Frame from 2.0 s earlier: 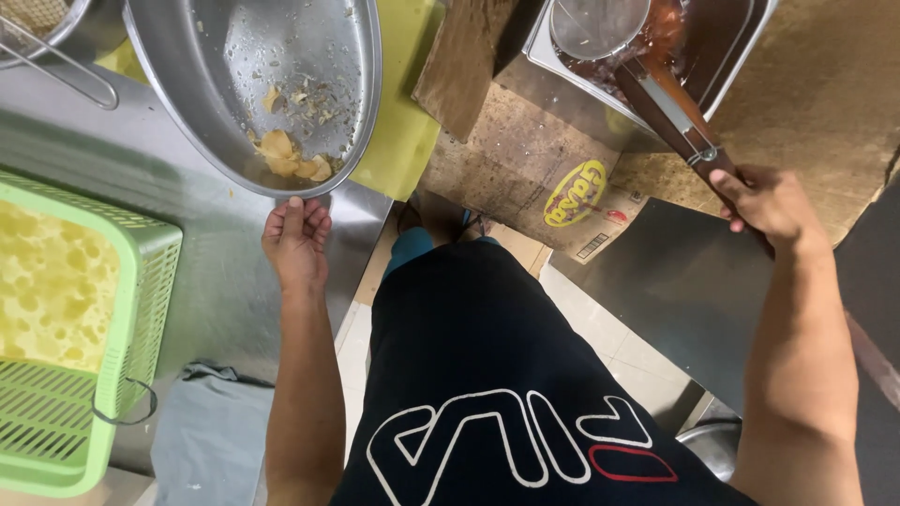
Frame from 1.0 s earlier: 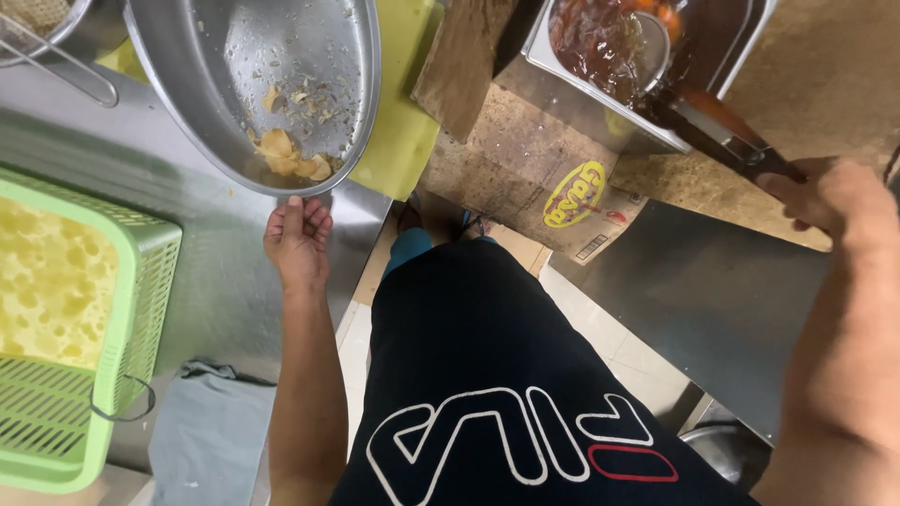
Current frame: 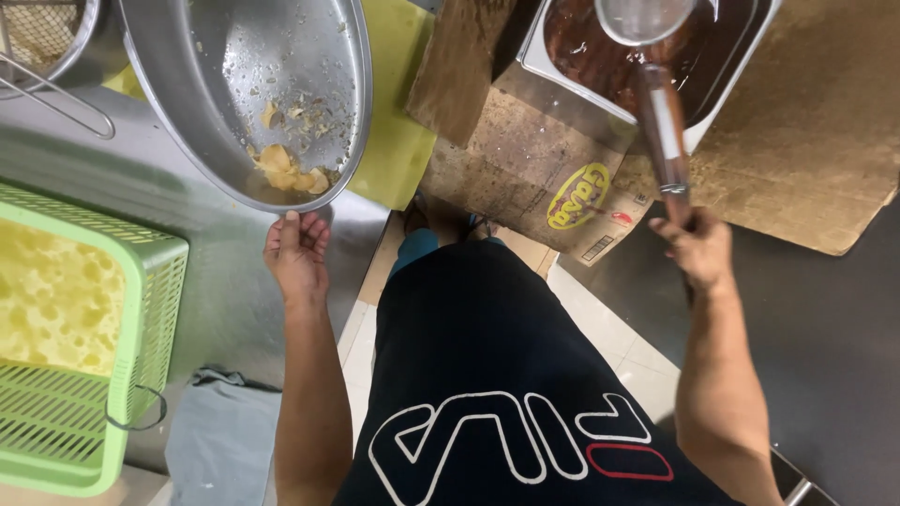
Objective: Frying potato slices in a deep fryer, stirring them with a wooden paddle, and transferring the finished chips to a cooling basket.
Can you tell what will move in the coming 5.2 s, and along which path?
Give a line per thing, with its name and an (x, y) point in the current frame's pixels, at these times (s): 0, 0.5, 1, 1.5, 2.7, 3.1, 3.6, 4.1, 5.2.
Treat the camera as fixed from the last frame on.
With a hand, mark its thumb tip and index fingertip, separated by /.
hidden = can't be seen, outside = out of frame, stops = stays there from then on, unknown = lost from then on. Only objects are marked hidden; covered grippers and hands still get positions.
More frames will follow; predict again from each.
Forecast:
long wooden paddle with attached mesh skimmer: (672, 183) (838, 138) (753, 155) (694, 162) (695, 232) (644, 199) (504, 152) (512, 167) (506, 202)
right hand: (652, 218)/(671, 222) (844, 190)/(884, 129) (747, 196)/(763, 157) (702, 205)/(699, 189) (671, 263)/(688, 267) (625, 241)/(660, 198) (525, 170)/(531, 140) (552, 194)/(536, 167) (526, 248)/(532, 203)

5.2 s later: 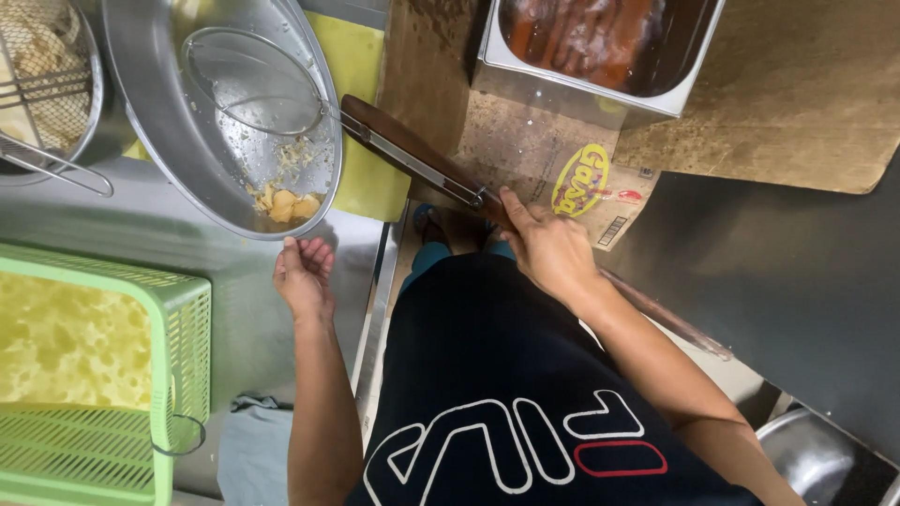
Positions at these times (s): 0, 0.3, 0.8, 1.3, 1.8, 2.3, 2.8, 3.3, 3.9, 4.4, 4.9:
long wooden paddle with attached mesh skimmer: (478, 197) (477, 196) (475, 210) (535, 188) (691, 94) (713, 125) (709, 106) (719, 111) (739, 150) (751, 99) (698, 105)
left hand: (289, 238)/(306, 243) (350, 270)/(356, 268) (352, 291)/(359, 287) (349, 279)/(356, 281) (352, 287)/(358, 286) (373, 279)/(379, 277) (371, 280)/(378, 281) (372, 283)/(380, 282) (377, 277)/(384, 279) (369, 286)/(375, 285) (369, 285)/(376, 284)
right hand: (506, 239)/(504, 194) (509, 238)/(510, 206) (508, 252)/(513, 233) (544, 234)/(550, 218) (711, 141)/(717, 120) (737, 168)/(739, 140) (729, 146)/(729, 128) (736, 152)/(735, 124) (763, 189)/(761, 162) (771, 136)/(785, 106) (709, 144)/(717, 109)

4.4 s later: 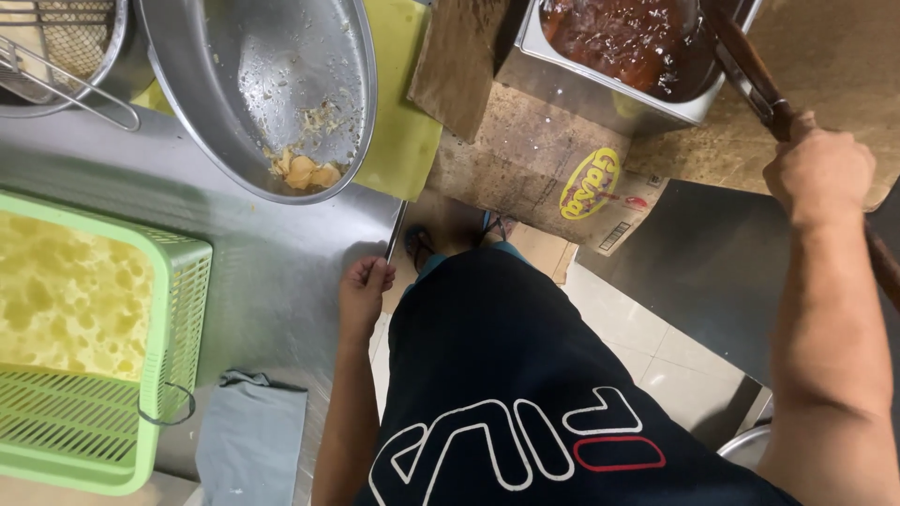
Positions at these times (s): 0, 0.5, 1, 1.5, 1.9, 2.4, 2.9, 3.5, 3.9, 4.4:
long wooden paddle with attached mesh skimmer: (773, 110) (726, 109) (733, 132) (826, 74) (764, 114) (702, 123) (672, 175) (692, 200) (693, 198) (627, 185)
left hand: (382, 262)/(388, 262) (382, 261)/(388, 262) (388, 257)/(392, 259) (387, 254)/(394, 259) (383, 261)/(390, 266) (378, 259)/(384, 260) (302, 223)/(307, 222) (298, 207)/(303, 212) (308, 208)/(306, 208) (294, 206)/(303, 213)
right hand: (791, 146)/(805, 119) (734, 147)/(743, 115) (744, 171)/(750, 150) (854, 125)/(865, 82) (779, 151)/(791, 130) (714, 158)/(718, 145) (666, 211)/(682, 214) (678, 228)/(689, 235) (673, 229)/(691, 234) (617, 224)/(650, 220)

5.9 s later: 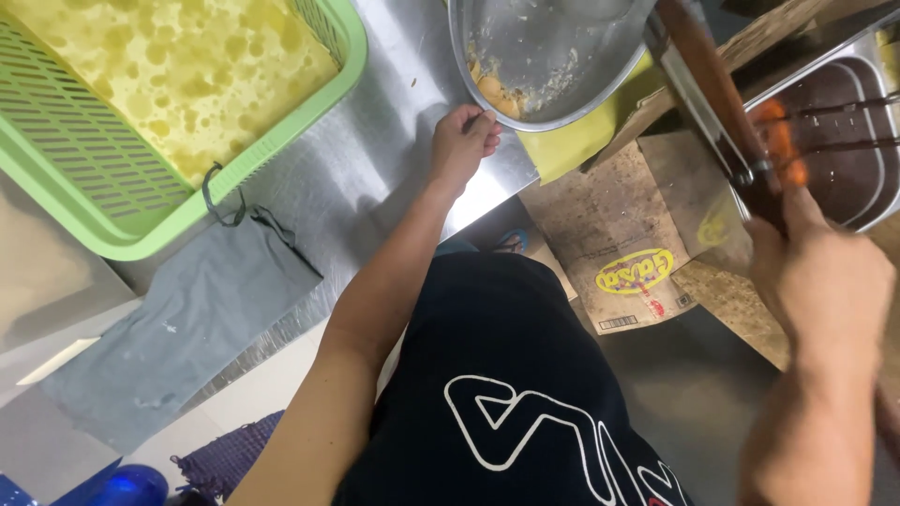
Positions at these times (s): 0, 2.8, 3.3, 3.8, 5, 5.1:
long wooden paddle with attached mesh skimmer: (750, 171) hidden hidden (788, 53) (591, 130) (587, 128)
left hand: (490, 113)/(494, 121) (492, 112)/(496, 119) (494, 112)/(497, 118) (493, 112)/(496, 122) (418, 164)/(416, 160) (368, 174)/(364, 168)

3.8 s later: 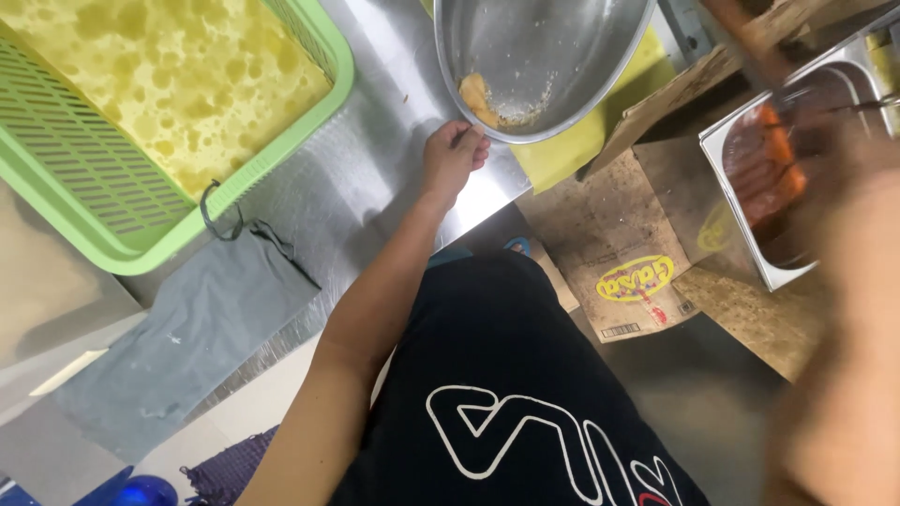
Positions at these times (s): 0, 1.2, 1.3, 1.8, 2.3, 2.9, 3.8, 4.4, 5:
long wooden paddle with attached mesh skimmer: (759, 63) (573, 142) (569, 140) (562, 140) (588, 156) (619, 187) (564, 97) stops
green plastic basket lined with yellow paper: (162, 91) (162, 91) (162, 91) (162, 91) (162, 91) (162, 91) (162, 91) (162, 91) (157, 109)
left hand: (477, 126)/(481, 136) (407, 178)/(406, 174) (359, 188)/(356, 183) (276, 286)/(287, 314) (401, 118)/(410, 121) outside outside (322, 163)/(301, 165) (245, 242)/(230, 228)
right hand: (823, 180)/(805, 130) (567, 227)/(605, 181) (574, 217)/(609, 176) (551, 163)/(596, 117) (569, 214)/(584, 206) (601, 228)/(616, 217) (528, 11)/(501, 13) outside (128, 134)/(177, 151)

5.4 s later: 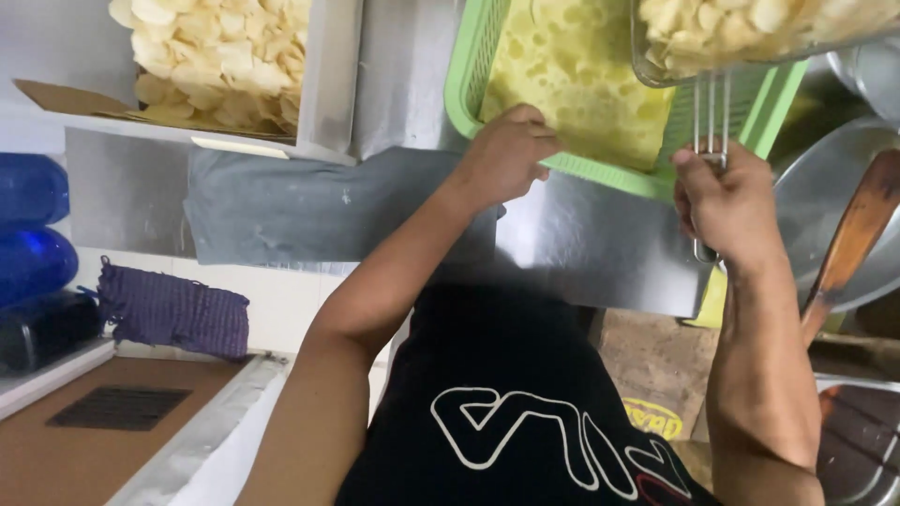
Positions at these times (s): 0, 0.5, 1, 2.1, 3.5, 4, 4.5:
wire fry basket: (752, 28) (732, 59) (727, 48) (678, 46) outside (832, 468) (846, 465)
green plastic basket lined with yellow paper: (612, 70) (626, 69) (621, 69) (616, 64) outside (689, 2) (627, 63)
batch of fried potato chips: (752, 22) (620, 62) (584, 65) (584, 65) (672, 17) (688, 28) (626, 61)
left hand: (549, 176)/(564, 146) (554, 180)/(566, 151) (553, 178)/(567, 145) (547, 175)/(560, 146) (558, 172)/(554, 130) (569, 182)/(562, 145) (563, 186)/(557, 153)
right hand: (680, 152)/(685, 172) (665, 176)/(673, 186) (673, 129)/(680, 141) (708, 186)/(701, 142) outside outside (876, 336)/(854, 340)

